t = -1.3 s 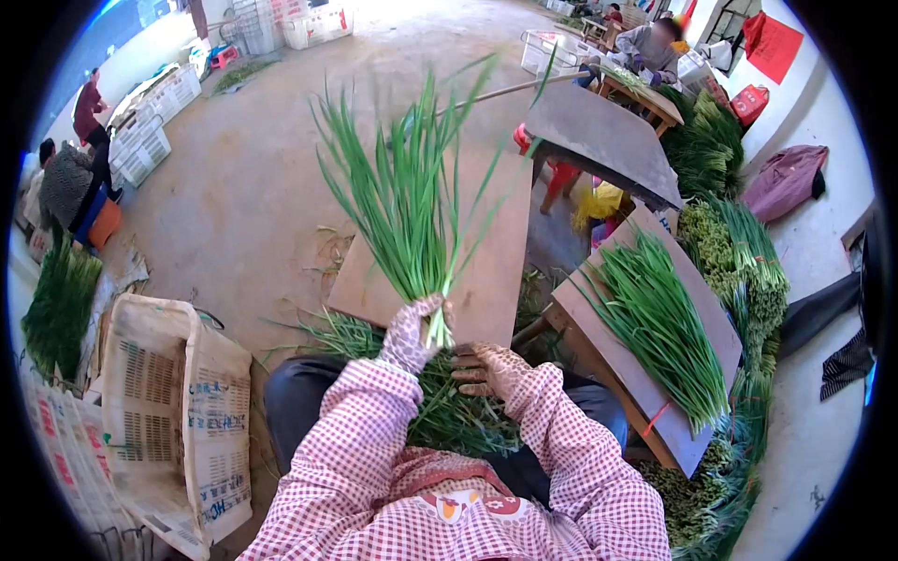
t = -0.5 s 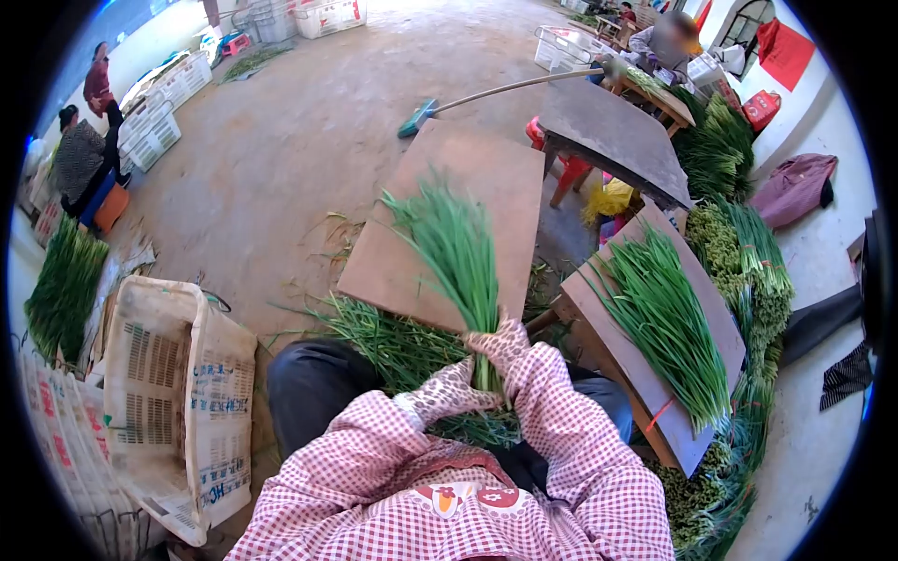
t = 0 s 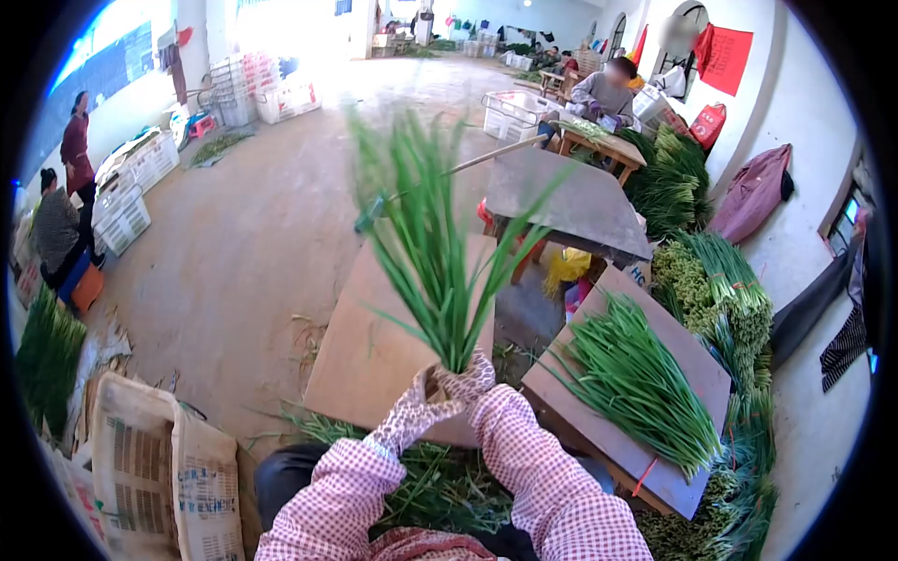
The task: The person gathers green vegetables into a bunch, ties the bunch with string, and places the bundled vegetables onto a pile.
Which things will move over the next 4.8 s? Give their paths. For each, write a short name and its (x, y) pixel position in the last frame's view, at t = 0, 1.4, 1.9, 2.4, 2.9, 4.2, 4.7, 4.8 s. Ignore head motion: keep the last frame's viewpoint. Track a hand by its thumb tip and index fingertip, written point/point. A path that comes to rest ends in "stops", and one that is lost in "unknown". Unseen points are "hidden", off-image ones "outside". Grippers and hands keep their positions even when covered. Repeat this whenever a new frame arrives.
small handful of green garlic stalks: (438, 266) (564, 378) (578, 426) (621, 461) (675, 401) hidden hidden hidden
large bunch of green garlic stalks: (643, 381) (643, 381) (643, 381) (643, 381) (643, 381) (639, 392) (626, 391) (627, 392)
left hand: (457, 405)/(432, 367) (520, 492)/(496, 452) (481, 555)/(499, 506) (587, 410)/(600, 399) (694, 373)/(702, 331) (682, 457)/(710, 418) (681, 454)/(703, 412) (682, 453)/(705, 407)
right hand: (436, 370)/(447, 341) (612, 472)/(622, 422) (600, 511)/(620, 466) (651, 515)/(658, 479) (703, 451)/(710, 422) (729, 442)/(718, 432) (704, 406)/(700, 397) (705, 421)/(695, 404)

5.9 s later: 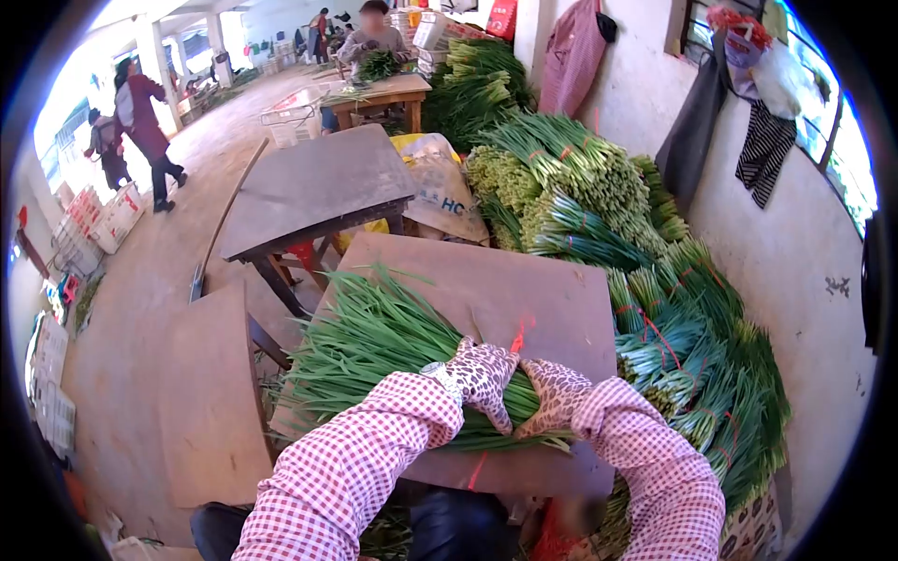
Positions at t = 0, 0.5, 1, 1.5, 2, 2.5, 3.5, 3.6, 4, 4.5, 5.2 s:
large bunch of green garlic stalks: (428, 365) (419, 370) (414, 368) (420, 369) (437, 381) (436, 368) (428, 373) stops
red tying string: (478, 467) (512, 349) (514, 365) (515, 376) (488, 465) (524, 419) (518, 405) (513, 403) (513, 399) (512, 401) (510, 407)
left hand: (502, 424)/(510, 361) (502, 424)/(508, 354) (501, 427)/(506, 363) (504, 423)/(517, 366) (505, 426)/(516, 361) (499, 424)/(514, 361) (497, 429)/(507, 366) (491, 432)/(504, 364) (497, 429)/(505, 366) (495, 433)/(513, 373) (498, 441)/(504, 387)
right hand: (526, 427)/(524, 361) (506, 325)/(520, 315) (523, 364)/(528, 362) (522, 418)/(526, 402) (483, 481)/(479, 467) (517, 426)/(509, 415) (519, 399)/(518, 362) (515, 394)/(514, 356) (508, 394)/(519, 357) (505, 400)/(515, 348) (500, 400)/(515, 365)

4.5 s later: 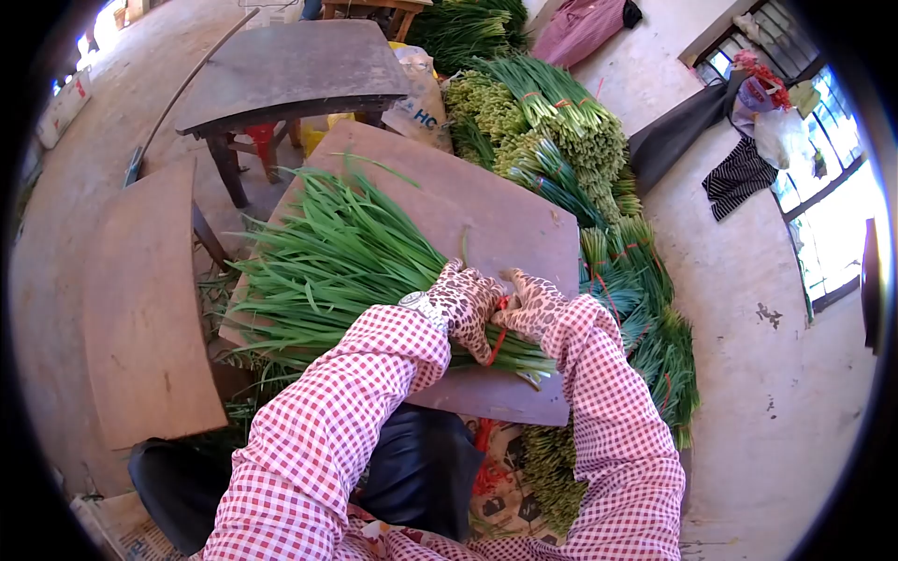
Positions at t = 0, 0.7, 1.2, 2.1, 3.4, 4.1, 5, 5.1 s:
large bunch of green garlic stalks: (397, 285) (397, 289) (393, 290) (398, 287) (442, 317) (467, 375) (608, 251) (562, 166)
red tying string: (501, 325) (501, 331) (501, 336) (505, 343) (513, 378) (463, 443) (477, 353) (479, 336)
left hand: (482, 357)/(500, 297) (490, 365)/(494, 310) (492, 364)/(490, 311) (489, 371)/(508, 292) (471, 384)/(507, 323) (493, 460)/(494, 447) (515, 350)/(523, 297) (511, 347)/(509, 306)
right hand: (496, 323)/(505, 272) (491, 322)/(504, 290) (495, 319)/(504, 309) (528, 296)/(523, 300) (527, 322)/(543, 310) (472, 444)/(504, 389) (499, 382)/(529, 309) (501, 366)/(525, 290)

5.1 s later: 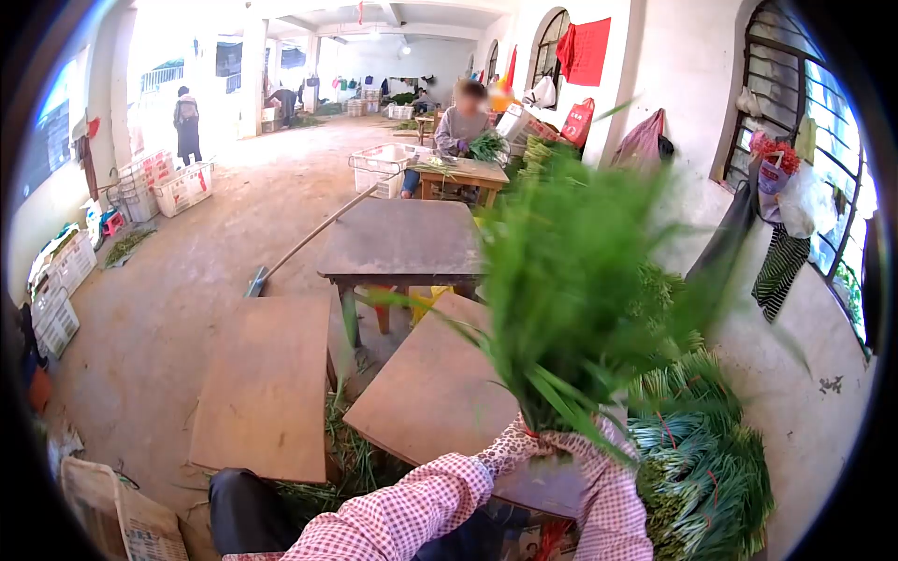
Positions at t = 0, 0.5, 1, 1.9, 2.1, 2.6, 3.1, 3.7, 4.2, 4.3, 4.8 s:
large bunch of green garlic stalks: (582, 316) (464, 410) (465, 413) (474, 417) (493, 428) (504, 446) (668, 552) outside (721, 497) (712, 493) (702, 500)
red tying string: (532, 432) (536, 445) (540, 460) (546, 454) (534, 465) (514, 484) outside outside (723, 496) (719, 488) (715, 490)
left hand: (555, 441)/(555, 415) (567, 472)/(576, 438) (529, 452)/(552, 416) (535, 445)/(558, 412) (534, 452)/(562, 416) (516, 478)/(554, 442) outside (554, 518)/(597, 493) stops
right hand: (542, 443)/(566, 402) (533, 456)/(550, 411) (532, 480)/(549, 442) (547, 464)/(536, 476) (506, 492)/(500, 498) outside outside outside (722, 501)/(730, 501) (714, 491)/(721, 494) outside

